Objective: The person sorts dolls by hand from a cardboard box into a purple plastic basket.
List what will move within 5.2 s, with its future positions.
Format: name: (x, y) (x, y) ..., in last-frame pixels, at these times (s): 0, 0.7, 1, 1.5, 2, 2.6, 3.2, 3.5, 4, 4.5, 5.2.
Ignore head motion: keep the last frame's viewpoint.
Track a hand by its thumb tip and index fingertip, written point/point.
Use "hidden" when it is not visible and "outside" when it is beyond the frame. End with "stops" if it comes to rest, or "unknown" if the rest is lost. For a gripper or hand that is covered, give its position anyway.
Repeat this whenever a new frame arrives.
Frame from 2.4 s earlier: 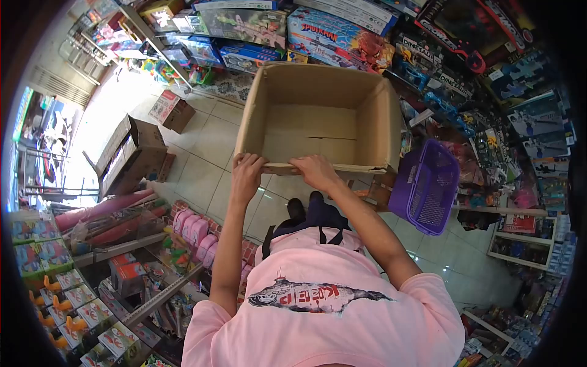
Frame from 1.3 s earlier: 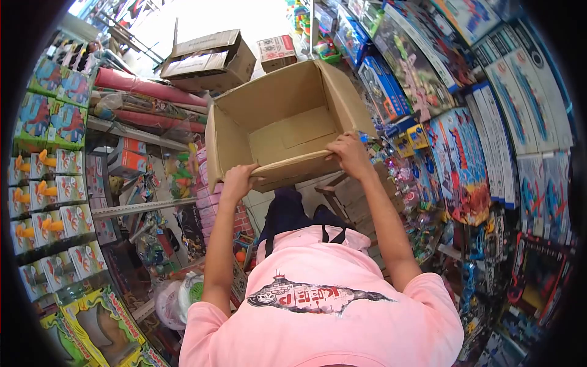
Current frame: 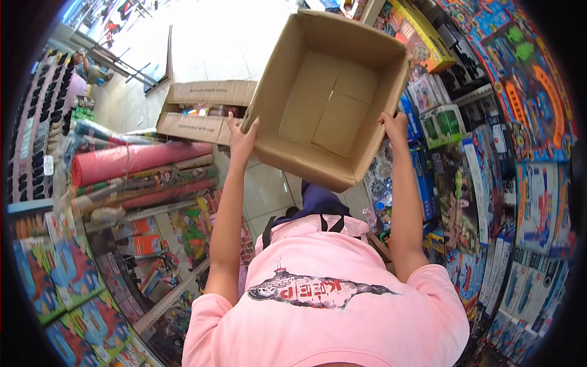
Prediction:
empty cardboard box: (326, 99) (307, 77) (304, 82) (322, 109) (316, 117) (348, 158) stops
long "please handle with care" cardboard box: (206, 112) (206, 112) (206, 112) (206, 112) (206, 112) (206, 115) (209, 119) (214, 118) (241, 105) (292, 95) (344, 224)
left hand: (257, 121)/(230, 112) (279, 91)/(275, 95) (284, 111)/(276, 108) (265, 151)/(264, 156) (233, 171)/(236, 175) (194, 137)/(198, 143) (193, 134)/(197, 143) (193, 132)/(197, 142) (210, 119)/(212, 125) (248, 82)/(245, 91) (320, 179)/(314, 179)
right hand: (382, 117)/(385, 117) (346, 68)/(348, 58) (345, 81)/(342, 67) (344, 131)/(344, 130) (317, 126)/(318, 130) (234, 81)/(239, 75) (226, 96)/(236, 95) (233, 99)/(244, 101) (263, 91)/(274, 96) (311, 122)/(317, 139) (329, 279)/(322, 282)

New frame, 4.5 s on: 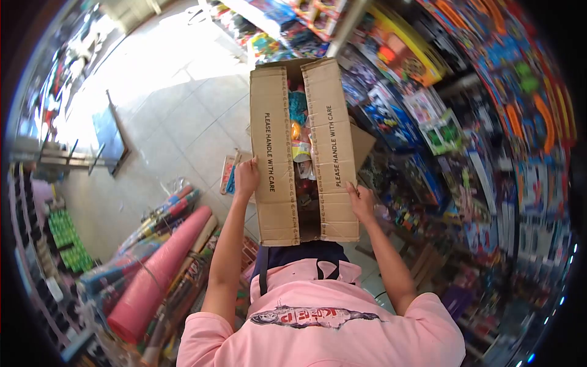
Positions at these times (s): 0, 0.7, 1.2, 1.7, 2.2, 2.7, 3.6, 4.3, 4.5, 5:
long "please handle with care" cardboard box: (303, 151) (393, 251) (420, 288) (432, 297) (443, 288) (458, 279) (459, 284) (460, 282) (459, 278) (470, 293)
left hand: (255, 157)/(254, 166) (368, 230)/(362, 230) (419, 276)/(412, 275) (442, 279)/(439, 274) (461, 266)/(460, 263) (476, 255)/(476, 253) (446, 290)/(452, 286) (450, 286)/(456, 283) (449, 282)/(455, 279) (463, 305)/(467, 301)
right hand: (347, 185)/(355, 197) (401, 298)/(395, 300) (413, 327)/(407, 328) (417, 329)/(409, 330) (429, 315)/(421, 313) (449, 300)/(442, 296) (448, 305)/(450, 312) (461, 296)/(466, 294) (460, 291)/(465, 288) (469, 301)/(473, 301)

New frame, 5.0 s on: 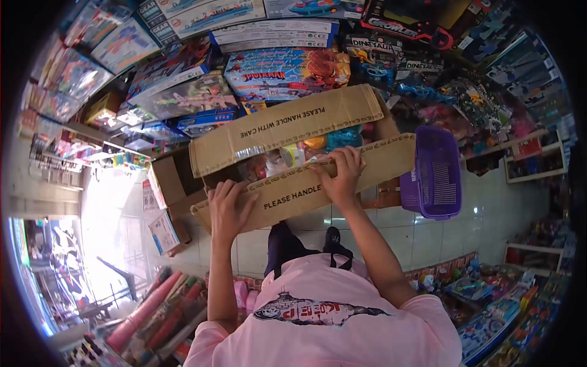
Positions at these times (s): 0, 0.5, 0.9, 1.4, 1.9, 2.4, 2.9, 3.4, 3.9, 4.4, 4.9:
long "please handle with care" cardboard box: (298, 156) (311, 168) (308, 170) (307, 171) (308, 191) (303, 179) (308, 185) (308, 166) stops
bagged doll in pale pink dress: hidden (344, 199) (344, 199) (344, 199) (344, 199) (344, 199) (344, 199) (344, 199) (344, 199) (338, 189) (343, 135)
left hand: (252, 197)/(247, 187) (277, 260)/(273, 252) (291, 247)/(280, 229) (282, 249)/(279, 246) (263, 226)/(250, 206) (236, 162)/(222, 139) (234, 146)/(232, 138) (250, 117)/(244, 104) (299, 189)/(288, 160) (283, 207)/(271, 190) (261, 220)/(253, 204)
right hand: (313, 168)/(329, 157) (352, 227)/(356, 223) (365, 203)/(371, 185) (372, 222)/(369, 214) (366, 193)/(365, 188) (386, 135)/(408, 119) (376, 131)/(387, 128) (376, 103)/(386, 101) (331, 175)/(339, 143) (341, 202)/(341, 179) (368, 180)/(373, 168)

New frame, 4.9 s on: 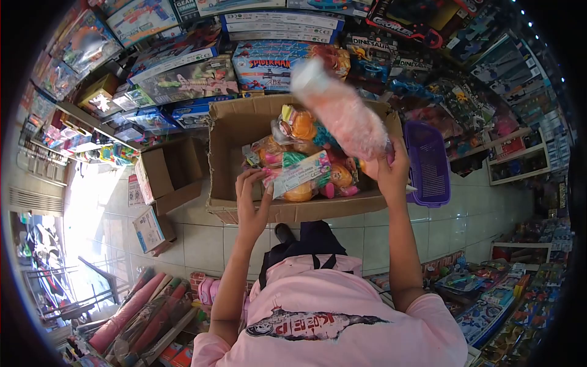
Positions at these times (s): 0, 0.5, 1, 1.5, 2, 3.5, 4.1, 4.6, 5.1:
bagged doll in pale pink dress: (347, 115) (246, 168) (243, 174) (245, 171) (239, 152) (265, 140) (318, 147) (358, 154) (355, 163)
bagged doll in red floral dress: (299, 183) (299, 183) (301, 182) (313, 144) (268, 153) (238, 164) (295, 155) (356, 152) (361, 161)
bagged doll in shiny blue dress: (321, 136) (321, 136) (321, 136) (321, 136) (321, 136) (347, 133) (431, 135) (464, 160) (401, 172)
left hand: (270, 188)/(263, 171) (251, 188)/(244, 171) (244, 194)/(238, 179) (236, 188)/(236, 175) (216, 173)/(258, 159) (220, 198)/(241, 172) (282, 180)/(290, 153) (373, 180)/(357, 157) (383, 184)/(362, 165)
right hand: (375, 148)/(379, 137) (303, 171)/(316, 154) (316, 166)/(321, 153) (387, 122)/(382, 103) (320, 165)/(306, 142) (334, 150)/(345, 124) (448, 147)/(443, 137) (465, 154)/(461, 149) (398, 166)/(401, 160)

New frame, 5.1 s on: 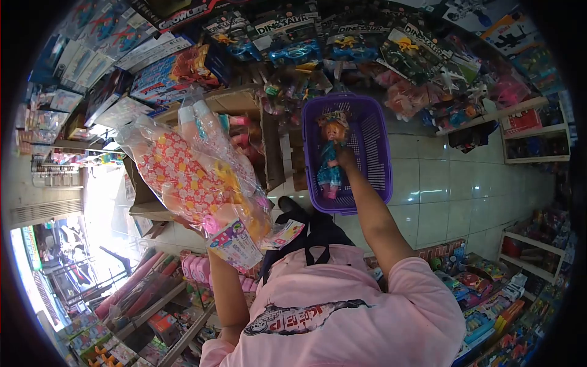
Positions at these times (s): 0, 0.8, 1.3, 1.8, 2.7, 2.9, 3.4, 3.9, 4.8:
bagged doll in pale pink dress: (231, 165) (232, 123) (297, 178) (290, 234) (308, 254) (331, 245) (339, 211) (345, 157) (367, 157)
bagged doll in red floral dress: (188, 179) (219, 158) (322, 145) (342, 146) (348, 168) (359, 159) (359, 159) (359, 159) hidden
bagged doll in shiny blue dress: (331, 158) (327, 169) (327, 169) (327, 169) (327, 169) (334, 164) stops
left hand: (179, 210)/(195, 181) (208, 195)/(227, 165) (310, 187)/(288, 177) (291, 251)/(277, 241) (314, 266)/(303, 266) (338, 256)/(327, 258) (359, 213)/(334, 227) (358, 194)/(349, 220) (377, 170)/(354, 164)
right hand: (330, 150)/(340, 141) (268, 151)/(262, 125) (346, 175)/(327, 148) (375, 125)/(360, 107) (353, 143)/(335, 149) (353, 147)/(342, 150) (367, 164)/(332, 163) (361, 125)/(339, 132) (363, 154)/(352, 146)

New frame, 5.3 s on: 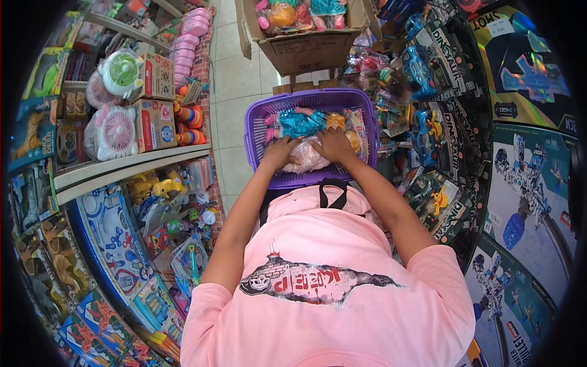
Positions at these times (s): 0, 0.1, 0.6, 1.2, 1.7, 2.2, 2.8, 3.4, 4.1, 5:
bagged doll in green dress: (282, 9) (282, 9) (282, 9) (282, 9) (282, 9) (282, 9) (282, 9) (282, 9) (283, 2) outside
left hand: (298, 164)/(302, 137) (296, 163)/(300, 138) (243, 136)/(242, 128) (199, 175)/(198, 174) (190, 183)/(191, 185) (183, 118)/(182, 124) (207, 40)/(206, 44) outside outside outside
right hand: (313, 144)/(320, 136) (313, 143)/(320, 134) (283, 130)/(282, 126) (236, 145)/(239, 140) (247, 135)/(254, 135) (247, 85)/(253, 84) (273, 97)/(273, 102) (248, 93)/(247, 96) (265, 0)/outside outside

